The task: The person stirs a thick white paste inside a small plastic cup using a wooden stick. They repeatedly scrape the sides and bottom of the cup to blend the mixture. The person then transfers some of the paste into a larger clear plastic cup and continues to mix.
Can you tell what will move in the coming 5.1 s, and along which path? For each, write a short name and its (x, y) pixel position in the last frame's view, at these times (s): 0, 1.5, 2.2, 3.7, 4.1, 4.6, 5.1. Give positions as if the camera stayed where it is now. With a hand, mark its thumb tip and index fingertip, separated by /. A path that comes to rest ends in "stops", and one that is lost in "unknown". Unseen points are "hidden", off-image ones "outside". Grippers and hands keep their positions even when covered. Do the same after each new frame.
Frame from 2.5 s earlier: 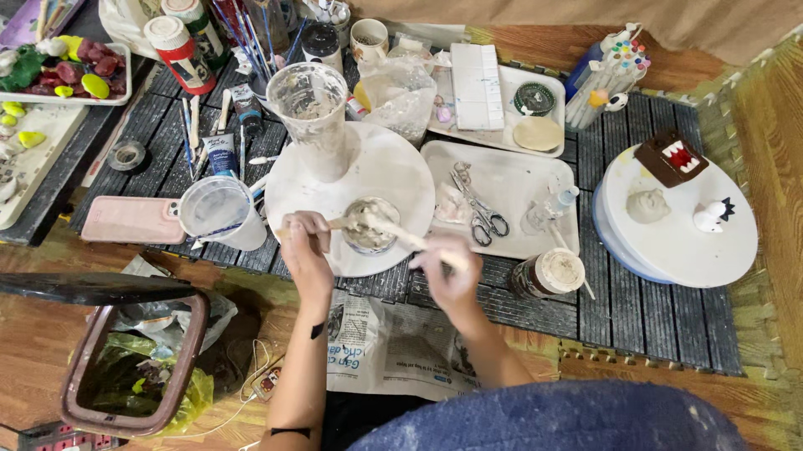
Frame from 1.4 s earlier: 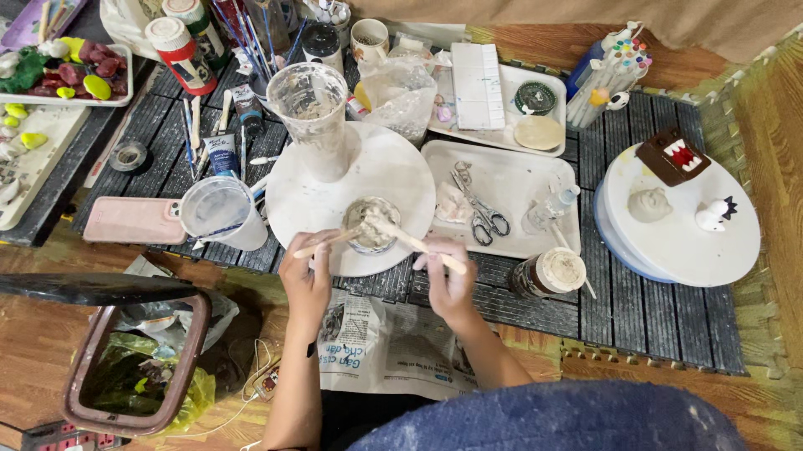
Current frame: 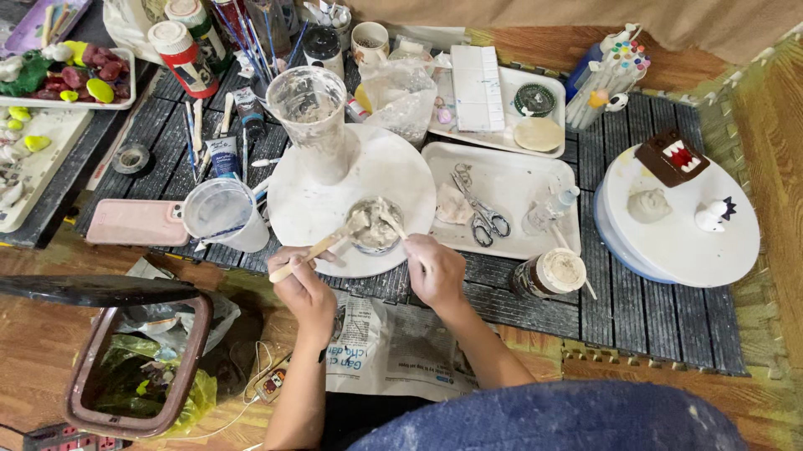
flat wooden stick: (319, 248) (333, 244) (327, 241) (343, 239) (341, 238) stops
paste-coated wooden stirring stick: (401, 234) (408, 243) (407, 243) (444, 218) (425, 241) (466, 235) (415, 256)
left hand: (297, 256)/(303, 255) (311, 248)/(316, 255) (294, 248)/(310, 248) (329, 242)/(336, 243) (328, 241)/(337, 241) (316, 242)/(327, 242) (301, 247)/(317, 242)
right hand: (410, 247)/(411, 244) (418, 254)/(422, 249) (419, 257)/(421, 253) (468, 230)/(458, 225) (442, 256)/(436, 259) (499, 242)/(483, 249) (445, 279)/(431, 276)

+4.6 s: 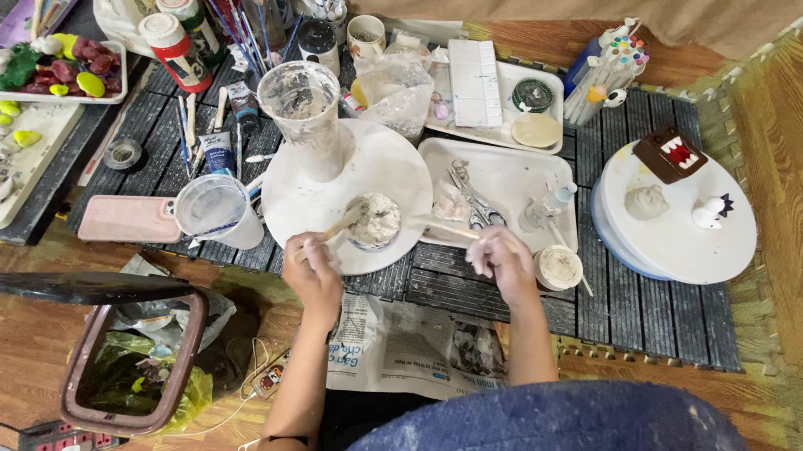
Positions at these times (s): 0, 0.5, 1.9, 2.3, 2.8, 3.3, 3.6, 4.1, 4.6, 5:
flat wooden stick: (330, 233) (330, 234) (347, 233) (357, 221) (354, 228) (348, 239) (352, 239) (366, 231) (369, 241) (347, 236)
paste-coated wooden stirring stick: (462, 231) (411, 252) (410, 250) (391, 249) (407, 258) (405, 222) (386, 252) (416, 246) (424, 212) (391, 252)
left hand: (310, 238)/(322, 238) (295, 244)/(311, 238) (336, 257)/(347, 257) (315, 250)/(329, 252) (322, 253)/(339, 262) (329, 263)/(343, 267) (343, 269)/(349, 270) (362, 281)/(365, 270) (364, 285)/(367, 278) (325, 266)/(337, 268)
right hand: (496, 237)/(479, 244) (441, 275)/(427, 272) (430, 271)/(415, 267) (409, 277)/(401, 276) (427, 277)/(414, 278) (426, 250)/(418, 247) (417, 275)/(405, 278) (438, 265)/(424, 269) (444, 241)/(435, 240) (412, 285)/(405, 283)

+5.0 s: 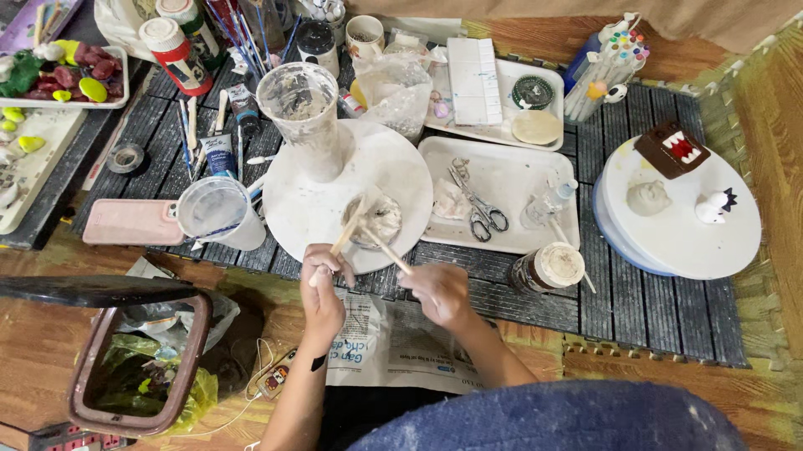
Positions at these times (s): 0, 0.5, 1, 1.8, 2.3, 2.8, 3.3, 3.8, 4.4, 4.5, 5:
small plastic cup of white paste: (373, 219) (373, 219) (373, 219) (371, 223) (360, 226) (363, 229) (365, 227) (369, 233) (378, 233) (377, 234) (390, 230)
flat wooden stick: (344, 238) (312, 229) (307, 219) stops
paste-coated wooden stirring stick: (390, 253) (430, 213) (433, 223) (441, 215) (426, 232) (447, 223) (440, 236) (437, 224) (408, 249) (408, 260) (416, 229)
left hand: (323, 268)/(336, 269) (308, 257)/(318, 253) (326, 251)/(317, 240) (387, 253)/(326, 205) (372, 261)/(321, 207) (381, 257)/(327, 219) (383, 256)/(328, 218) (379, 268)/(323, 206) (385, 270)/(339, 206) (383, 270)/(340, 207) (396, 265)/(353, 205)
right hand: (412, 286)/(405, 284) (460, 238)/(446, 233) (465, 221)/(446, 226) (461, 224)/(452, 215) (460, 235)/(446, 230) (475, 228)/(460, 223) (468, 232)/(452, 235) (457, 230)/(453, 225) (417, 249)/(411, 244) (425, 257)/(419, 253) (431, 231)/(426, 231)

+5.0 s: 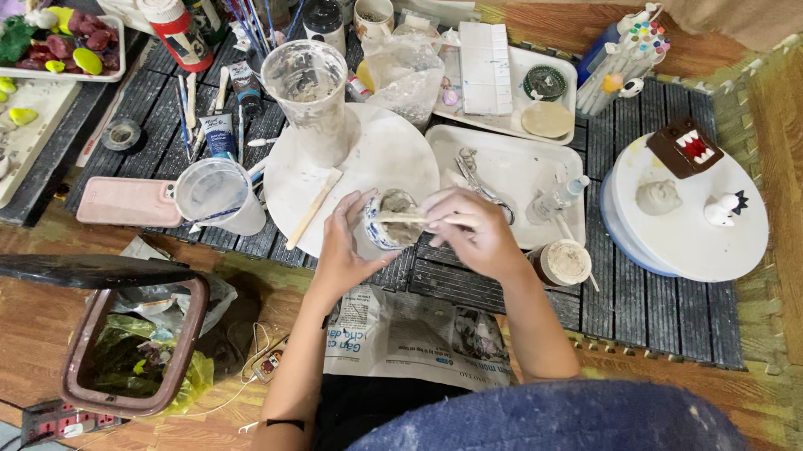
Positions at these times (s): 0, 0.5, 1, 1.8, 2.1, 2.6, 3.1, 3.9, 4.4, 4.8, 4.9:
small plastic cup of white paste: (394, 219) (388, 218) (392, 222) (376, 224) (374, 224) (365, 224) stops
paste-coated wooden stirring stick: (422, 219) (423, 239) (412, 212) (413, 207) (435, 220) (442, 211) (432, 246) (420, 208) (440, 213) (423, 222) (431, 226)
left hand: (398, 255)/(357, 193) (395, 255)/(353, 194) (398, 257)/(357, 197) (381, 260)/(345, 199) (378, 259)/(344, 199) (375, 253)/(329, 202) stops
right hand: (436, 222)/(431, 222) (435, 235)/(435, 232) (410, 210)/(410, 210) (427, 202)/(422, 203) (450, 211)/(445, 212) (462, 211)/(459, 207) (451, 244)/(448, 241) (432, 201)/(432, 204) (452, 203)/(447, 206) (442, 220)/(436, 221) (453, 228)/(450, 226)

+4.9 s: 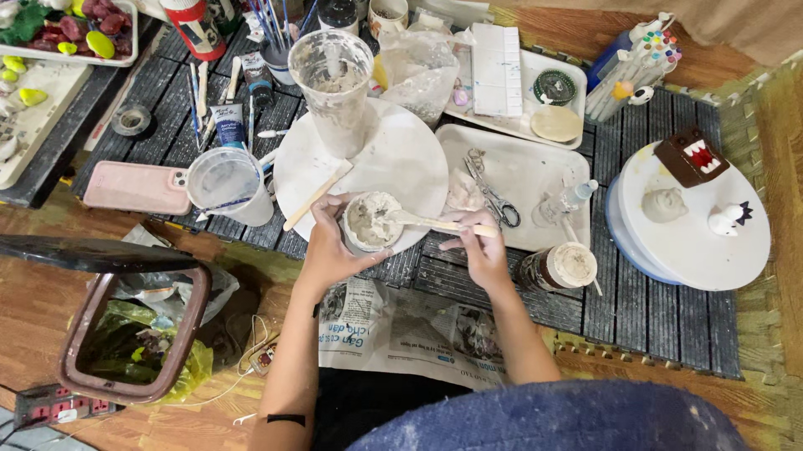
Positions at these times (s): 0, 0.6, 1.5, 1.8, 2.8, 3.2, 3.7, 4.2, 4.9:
paste-coated wooden stirring stick: (442, 224) (422, 184) (447, 201) (434, 207) (458, 202) (438, 186) (445, 186) (437, 191) (436, 250)
right hand: (464, 227)/(461, 225) (445, 173)/(440, 178) (471, 195)/(464, 192) (457, 201)/(451, 201) (477, 180)/(479, 174) (460, 178)/(459, 165) (457, 172)/(462, 170) (447, 185)/(452, 182) (459, 238)/(462, 236)

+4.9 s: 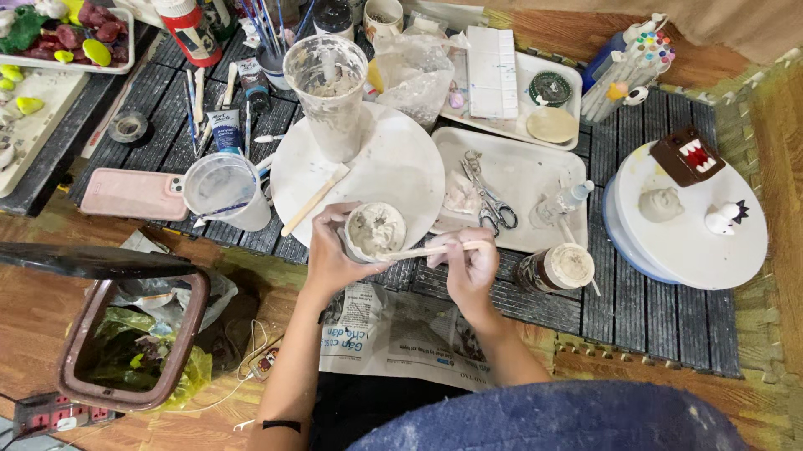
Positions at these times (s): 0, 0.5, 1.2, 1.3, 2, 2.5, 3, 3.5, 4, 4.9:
paste-coated wooden stirring stick: (433, 251) (444, 241) (476, 239) (471, 242) (456, 243) (454, 229) (434, 244) (451, 220) (446, 224) (428, 195)
left hand: (393, 258)/(340, 216) (390, 266)/(338, 190) (399, 266)/(345, 198) (397, 266)/(342, 193) (398, 259)/(334, 195) (395, 250)/(333, 204) (388, 239)/(325, 200) (398, 258)/(339, 211) stops
right hand: (456, 239)/(459, 236) (458, 233)/(462, 232) (501, 241)/(501, 234) (498, 245)/(496, 237) (474, 246)/(472, 245) (481, 234)/(467, 229) (463, 255)/(448, 255) (471, 218)/(463, 212) (456, 219)/(452, 217) (441, 183)/(437, 177)

